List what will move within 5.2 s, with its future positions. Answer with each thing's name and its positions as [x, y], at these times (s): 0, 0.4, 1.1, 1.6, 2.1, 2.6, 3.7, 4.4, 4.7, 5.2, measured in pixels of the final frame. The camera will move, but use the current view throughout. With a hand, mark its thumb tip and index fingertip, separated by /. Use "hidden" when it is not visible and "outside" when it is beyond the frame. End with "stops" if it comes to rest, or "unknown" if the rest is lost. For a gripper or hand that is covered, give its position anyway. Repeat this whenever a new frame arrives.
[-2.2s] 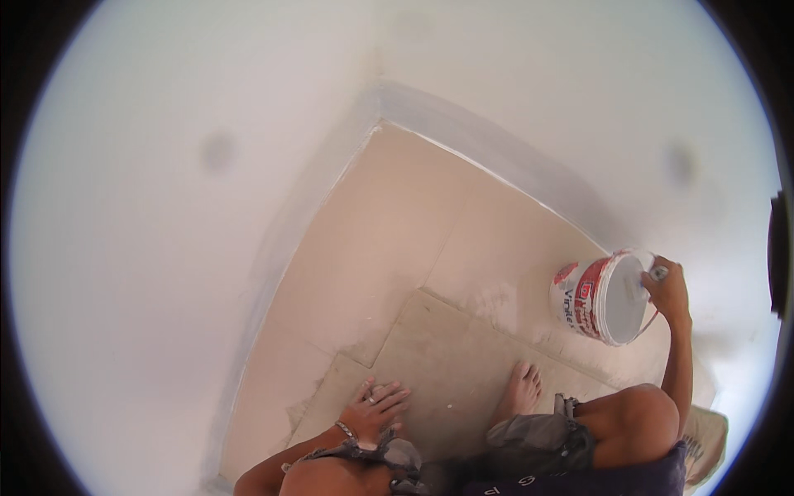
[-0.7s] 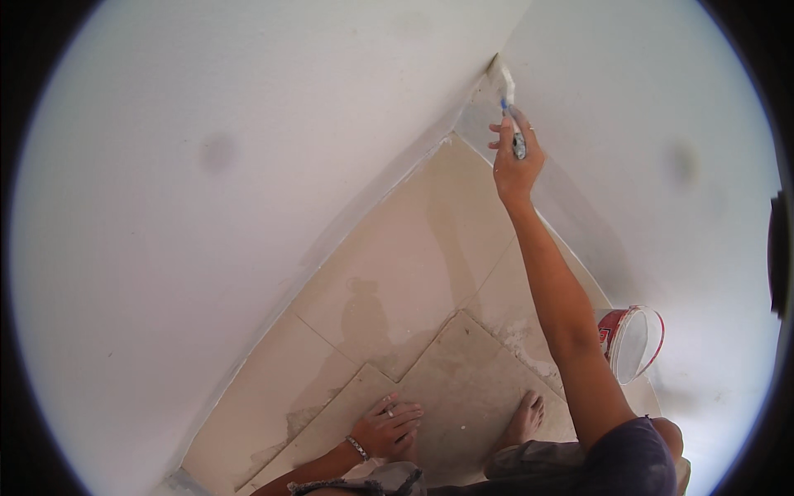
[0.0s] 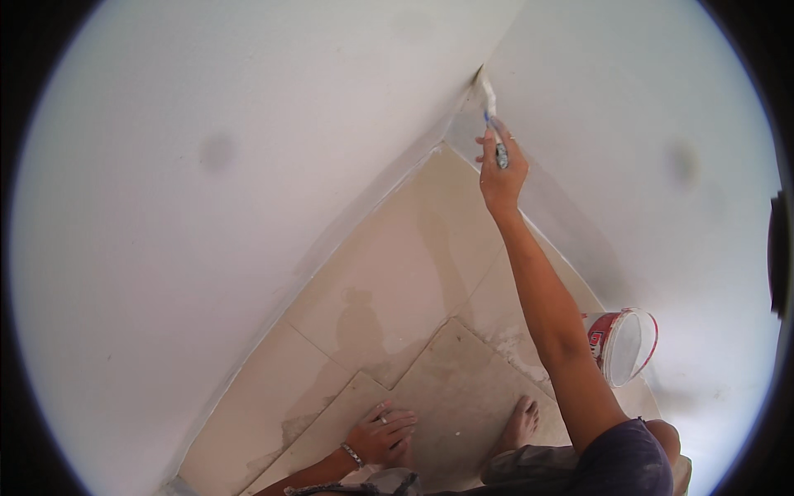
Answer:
white paint-covered paintbrush: [490, 112] [500, 111] [507, 102] [471, 139] [489, 114] [481, 125] [502, 230] [512, 232] [578, 293] [656, 348]
left hand: [406, 438]/[411, 432] [406, 439]/[409, 433] [405, 438]/[408, 433] [403, 437]/[408, 429] [400, 436]/[406, 429] [400, 436]/[407, 428] [384, 440]/[396, 427] [394, 433]/[405, 422] [393, 427]/[397, 417] [279, 303]/[286, 334]
right hand: [487, 134]/[489, 122] [496, 134]/[501, 119] [504, 128]/[508, 112] [472, 149]/[474, 141] [499, 122]/[489, 118] [492, 130]/[483, 125] [497, 248]/[490, 244] [518, 237]/[509, 234] [604, 284]/[600, 290] [678, 345]/[660, 356]

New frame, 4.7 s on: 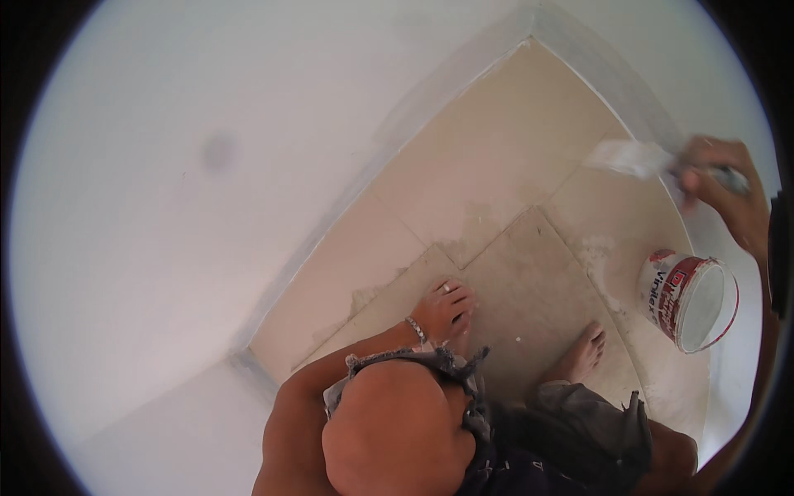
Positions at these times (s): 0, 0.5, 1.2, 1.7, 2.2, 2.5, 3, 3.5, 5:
white paint-covered paintbrush: [660, 162] [740, 300] [730, 284] [736, 278] [739, 362] [738, 371] [735, 304] [713, 268] [609, 321]
white paint bucket with red handle: [685, 299] [685, 299] [685, 299] [685, 299] [683, 297] [687, 307] [683, 292] [711, 287] [590, 330]
left hand: [462, 313]/[469, 301] [371, 159]/[374, 191] [353, 145]/[364, 177] [520, 209]/[517, 209] [672, 316]/[661, 301] [680, 311]/[671, 298] [663, 296]/[655, 290] [700, 305]/[691, 306] [575, 350]/[560, 353]
right hand: [685, 150]/[686, 171] [761, 303]/[740, 318] [756, 291]/[743, 306] [754, 296]/[743, 303] [747, 388]/[743, 386] unknown

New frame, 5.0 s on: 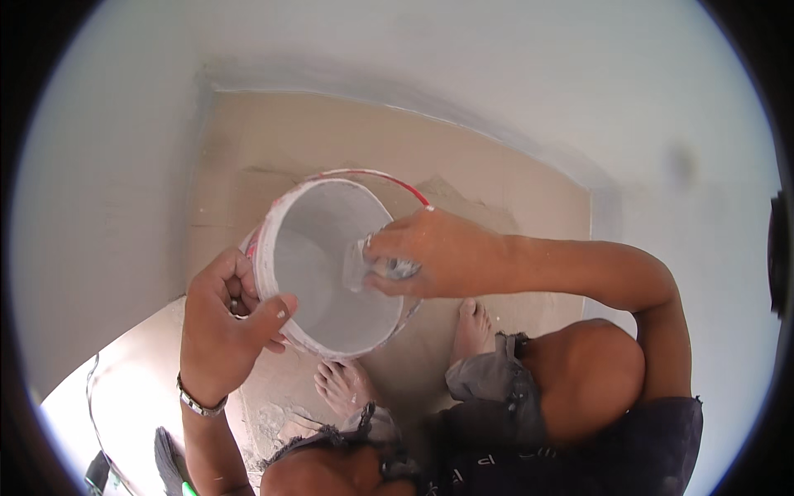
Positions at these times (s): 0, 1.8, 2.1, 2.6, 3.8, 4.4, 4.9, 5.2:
white paint-covered paintbrush: [375, 264] [477, 138] [481, 134] [487, 135] [530, 165] [520, 151] [489, 142] [521, 166]
white paint bucket with red handle: [328, 267] [220, 319] [217, 322] [217, 318] [264, 290] stops
left hand: [288, 295]/[258, 295] [141, 336]/[135, 312] [136, 345]/[124, 320] [134, 335]/[132, 312] [260, 219]/[259, 210] [338, 278]/[334, 257] [342, 274]/[331, 251] [356, 266]/[342, 243]
right hand: [381, 290]/[384, 266] [479, 155]/[481, 153] [481, 153]/[485, 152] [486, 154]/[490, 153] [518, 170]/[522, 172] [508, 159]/[515, 156] [485, 157]/[483, 149] [514, 173]/[514, 167]

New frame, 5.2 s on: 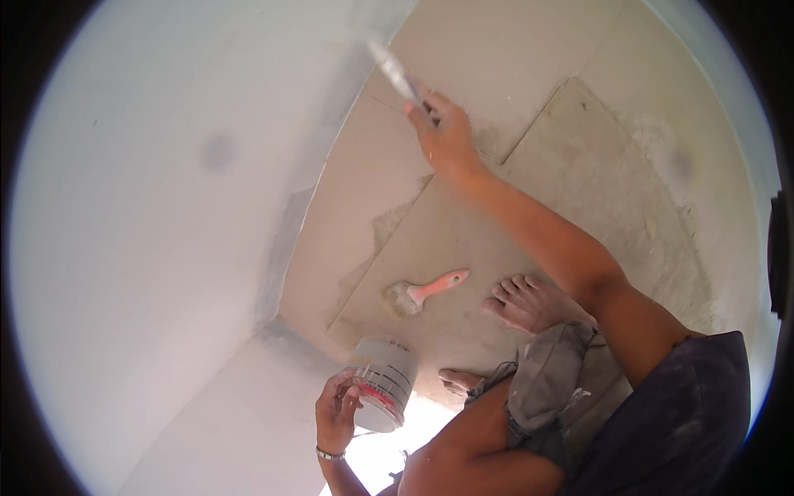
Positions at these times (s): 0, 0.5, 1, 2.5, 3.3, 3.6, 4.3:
white paint-covered paintbrush: [402, 82] [342, 168] [401, 44] [372, 141] [357, 137] [331, 201] [344, 207]
left hand: [357, 388]/[353, 371] [355, 368]/[352, 350] [345, 353]/[341, 335] [344, 356]/[342, 338] [344, 371]/[343, 351] [345, 371]/[343, 350] [354, 378]/[352, 357]
right hand: [404, 109]/[405, 88] [359, 177]/[353, 164] [401, 68]/[410, 52] [378, 125]/[377, 132] [357, 143]/[359, 145] [334, 196]/[337, 200] [355, 220]/[358, 204]

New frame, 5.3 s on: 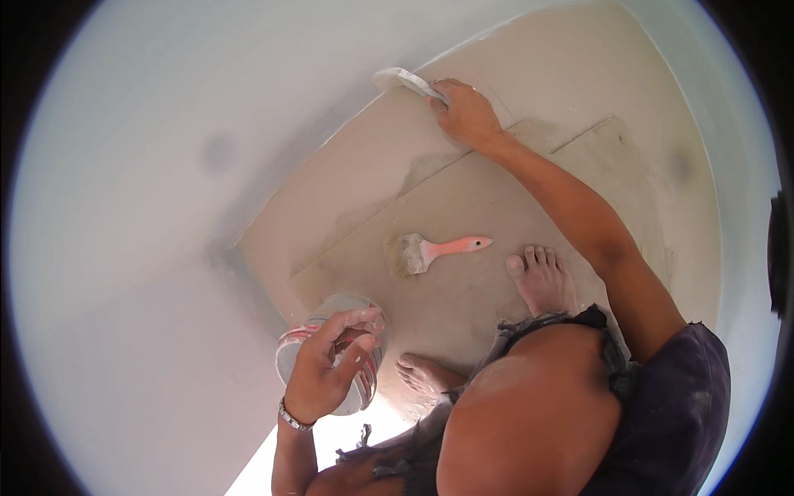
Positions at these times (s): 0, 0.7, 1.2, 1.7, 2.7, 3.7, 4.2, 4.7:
white paint-covered paintbrush: [413, 83] [500, 32] [576, 15] [501, 49] [491, 39] [327, 144] [509, 33] [456, 35]
left hand: [371, 340]/[372, 313] [344, 285]/[343, 266] [330, 287]/[330, 269] [343, 297]/[342, 281] [262, 352]/[266, 331] [306, 382]/[310, 355] [283, 345]/[280, 313] [291, 310]/[280, 277]
right hand: [432, 98]/[434, 87] [513, 51]/[513, 43] [573, 29]/[580, 19] [504, 77]/[513, 59] [482, 66]/[495, 48] [362, 162]/[345, 130] [504, 60]/[510, 32] [473, 69]/[462, 42]

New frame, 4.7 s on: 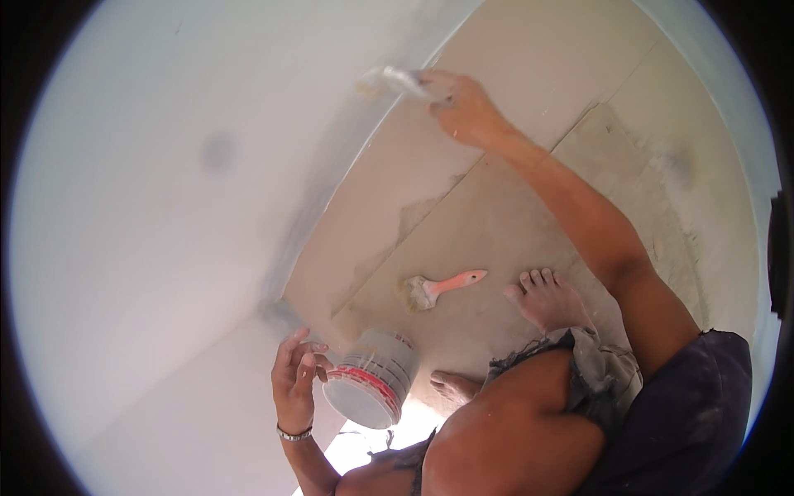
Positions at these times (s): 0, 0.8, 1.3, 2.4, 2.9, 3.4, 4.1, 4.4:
white paint-covered paintbrush: [404, 83] [466, 10] [418, 81] [409, 113] [408, 131] [357, 217] [387, 154] [416, 130]
left hand: [309, 353]/[304, 328] [311, 333]/[307, 313] [321, 327]/[318, 309] [307, 366]/[305, 347] [354, 388]/[354, 367] [348, 382]/[350, 358] [347, 374]/[352, 351] [336, 365]/[339, 345]
right hand: [431, 112]/[414, 86] [485, 34]/[474, 11] [451, 102]/[441, 68] [421, 143]/[418, 113] [426, 155]/[416, 130] [381, 229]/[374, 205] [403, 179]/[403, 149] [432, 162]/[432, 131]

